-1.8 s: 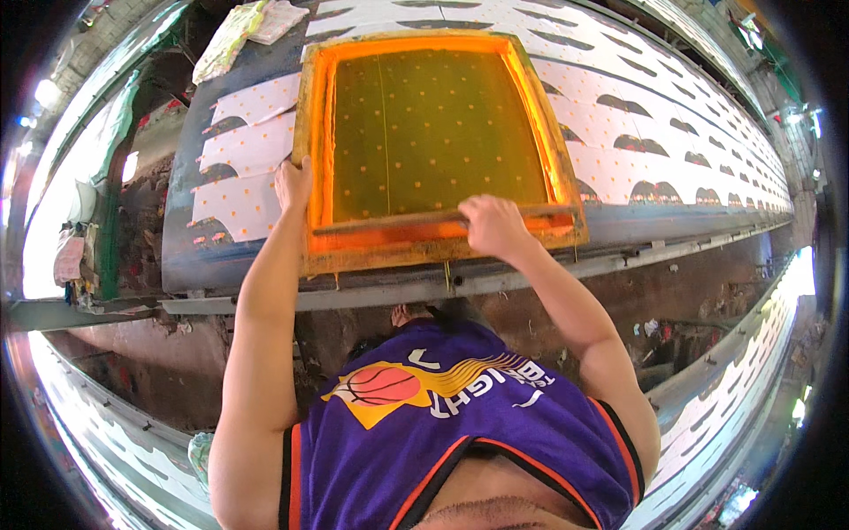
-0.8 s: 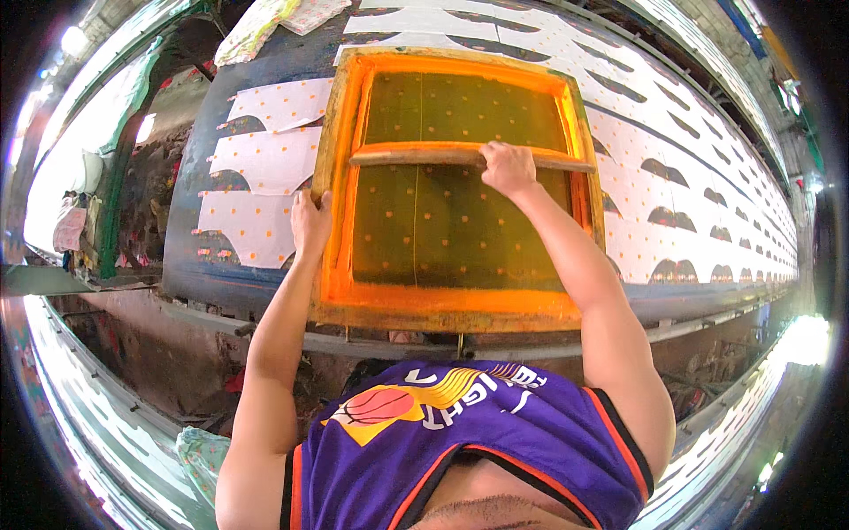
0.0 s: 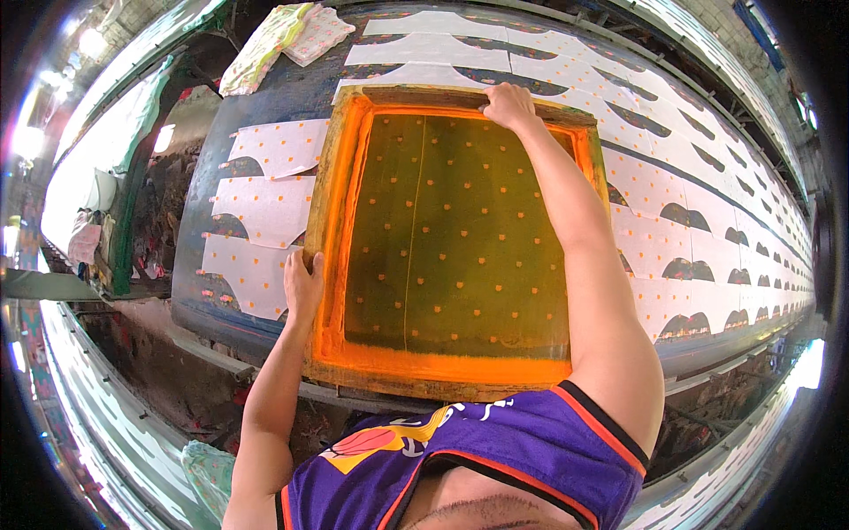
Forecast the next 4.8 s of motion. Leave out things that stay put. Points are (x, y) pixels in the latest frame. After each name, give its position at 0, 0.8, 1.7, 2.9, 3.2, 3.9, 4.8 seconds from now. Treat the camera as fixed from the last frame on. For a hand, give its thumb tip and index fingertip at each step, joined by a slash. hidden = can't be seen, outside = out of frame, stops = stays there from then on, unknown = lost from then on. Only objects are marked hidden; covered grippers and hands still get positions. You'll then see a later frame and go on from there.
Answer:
orange wooden screen printing frame: (462, 232) (462, 232) (479, 231) (668, 242) (686, 247) (711, 255) (712, 259)
long wooden squeegee: (478, 102) (469, 281) (672, 337) stops
left hand: (318, 255)/(305, 253) (320, 236)/(310, 232) (330, 230)/(310, 221) (516, 224)/(499, 222) (573, 220)/(551, 215) (646, 259)/(633, 253) (644, 264)/(631, 258)
right hand: (483, 109)/(491, 102) (474, 329)/(477, 318) (593, 289)/(600, 302) (726, 291)/(727, 293) (739, 291)/(739, 296) stops

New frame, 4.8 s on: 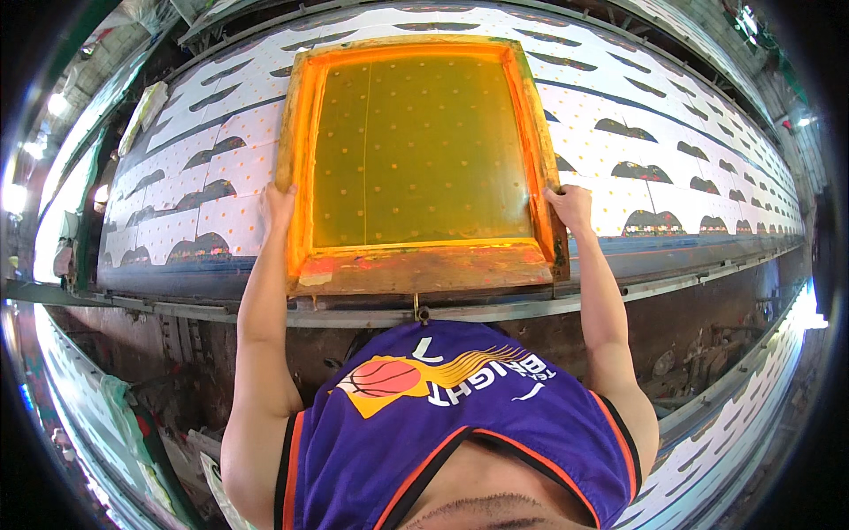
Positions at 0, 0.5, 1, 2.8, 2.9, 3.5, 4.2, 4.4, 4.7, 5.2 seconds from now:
long wooden squeegee: (423, 270) (423, 270) (427, 267) (420, 86) (420, 83) (421, 90) (430, 248) (426, 269) stops
right hand: (544, 190)/(561, 202) (544, 194)/(560, 205) (450, 287)/(445, 260) (422, 87)/(426, 83) (422, 80)/(425, 77) (428, 83)/(431, 79) (440, 256)/(443, 247) (422, 281)/(439, 267) (481, 233)/(497, 234) (536, 195)/(555, 206)

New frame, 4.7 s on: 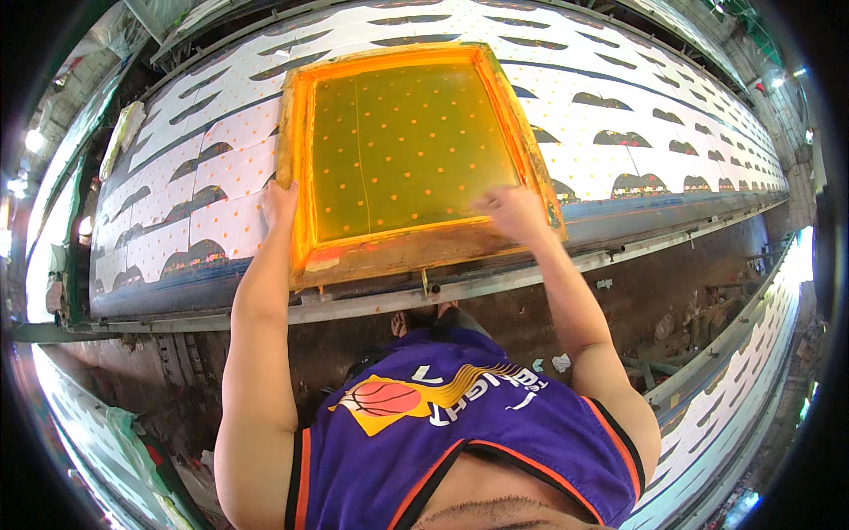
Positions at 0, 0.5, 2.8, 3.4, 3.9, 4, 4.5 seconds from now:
orange wooden screen printing frame: (409, 148) (411, 146) (642, 136) stops
long wooden squeegee: (423, 250) (423, 250) (423, 250) (423, 250) (648, 213) (647, 214) (653, 194)
left hand: (296, 181)/(278, 184) (286, 187)/(272, 186) (581, 149)/(568, 149) (585, 149)/(572, 149) (588, 147)/(572, 148) stops
right hand: (478, 204)/(492, 205) (523, 166)/(542, 176) (689, 165)/(692, 171) (688, 166)/(691, 171) (691, 218)/(685, 200) (687, 217)/(682, 203) (686, 197)/(681, 192)

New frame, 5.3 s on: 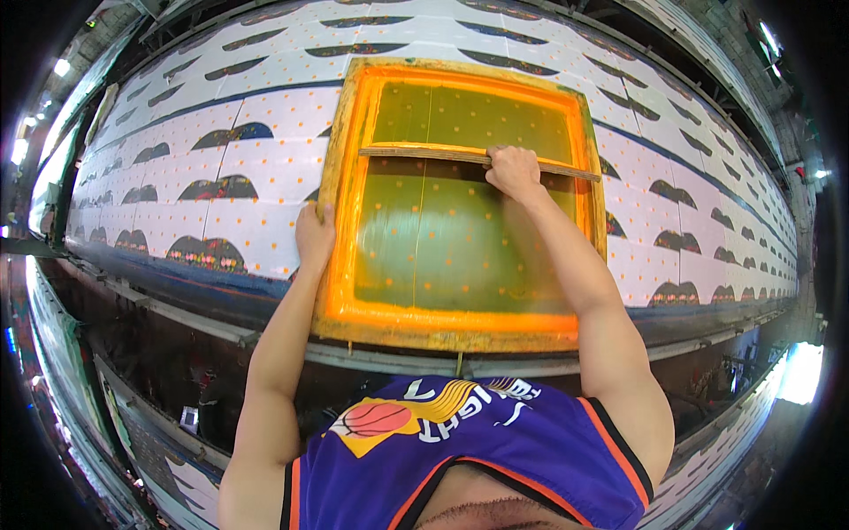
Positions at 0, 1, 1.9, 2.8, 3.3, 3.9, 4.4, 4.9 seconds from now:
orange wooden screen printing frame: (466, 192) (466, 192) (466, 192) (484, 193) (538, 182) (661, 213) (692, 220) (692, 234)
long wooden squeegee: (480, 159) (482, 99) (463, 302) (705, 320) stops
left hand: (329, 205)/(317, 206) (330, 211)/(316, 213) (335, 198)/(320, 201) (332, 207)/(311, 203) (361, 187)/(335, 188) (560, 202)/(530, 200) (629, 212)/(612, 211) (642, 242)/(629, 242)
right hand: (499, 168)/(495, 161) (497, 102)/(498, 99) (459, 339)/(485, 319) (583, 259)/(593, 264) (635, 248)/(642, 254) (713, 260)/(713, 264) (727, 267)/(727, 270) (721, 275)/(722, 280)

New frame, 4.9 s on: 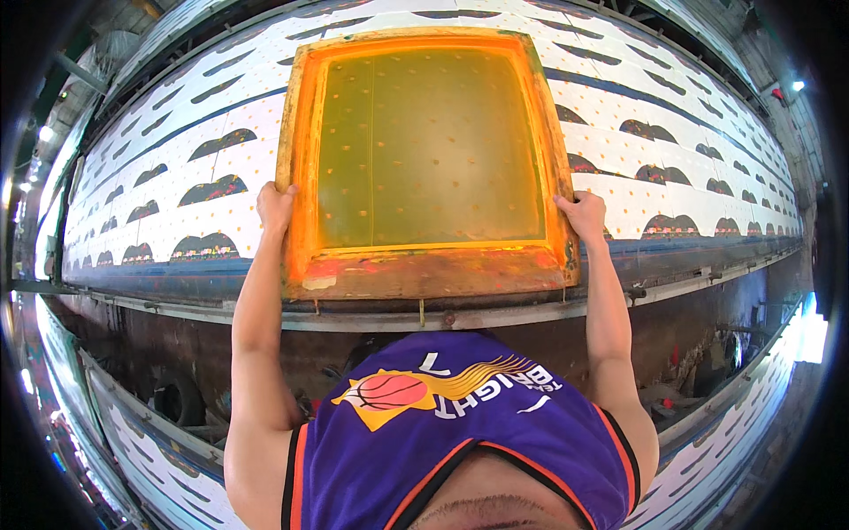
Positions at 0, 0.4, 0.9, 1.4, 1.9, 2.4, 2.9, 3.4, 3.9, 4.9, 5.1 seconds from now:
orange wooden screen printing frame: (427, 147) (437, 147) (433, 159) (431, 158) (431, 158) (431, 158) (431, 158) (431, 158) (431, 158) (447, 161) (446, 161)
long wooden squeegee: (431, 276) (431, 276) (431, 276) (428, 273) (451, 253) (440, 168) (429, 72) (433, 60) (446, 165) (450, 272) (450, 272)
left hand: (295, 187)/(280, 193) (310, 185)/(292, 189) (316, 191)/(296, 188) (323, 182)/(301, 184) (310, 178)/(301, 181) (306, 186)/(297, 190) (304, 196)/(300, 202) (303, 197)/(298, 200) (305, 186)/(298, 190) (314, 185)/(293, 188) (312, 188)/(292, 191)
right hand: (556, 197)/(572, 207) (569, 198)/(584, 209) (567, 203)/(583, 210) (488, 274)/(482, 257) (475, 261)/(482, 251) (460, 175)/(459, 167) (437, 76)/(441, 72) (437, 62)/(443, 55) (460, 171)/(464, 166) (564, 205)/(580, 215) (561, 209)/(578, 223)

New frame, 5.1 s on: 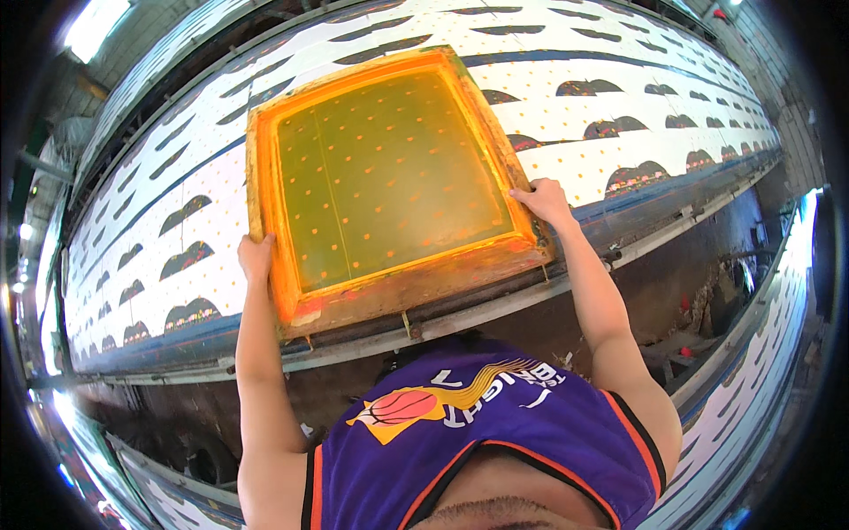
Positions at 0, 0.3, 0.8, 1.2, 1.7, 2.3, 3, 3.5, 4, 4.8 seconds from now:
orange wooden screen printing frame: (387, 178) (386, 175) (387, 161) (377, 157) (382, 156) (393, 151) (543, 106) (608, 100) (630, 118) (631, 121)
left hand: (271, 236)/(255, 243) (258, 230)/(243, 237) (242, 223)/(230, 231) (242, 220)/(229, 229) (246, 212)/(233, 220) (245, 210)/(232, 219) (385, 135)/(364, 143) (514, 109)/(490, 113) (570, 140)/(554, 146) (572, 142)/(557, 148)
right hand: (511, 194)/(534, 202) (513, 194)/(534, 201) (525, 178)/(536, 182) (559, 176)/(551, 166) (550, 151)/(551, 142) (531, 165)/(526, 170) (657, 127)/(640, 129) (690, 122)/(679, 119) (696, 139)/(685, 137) (694, 140)/(685, 142)

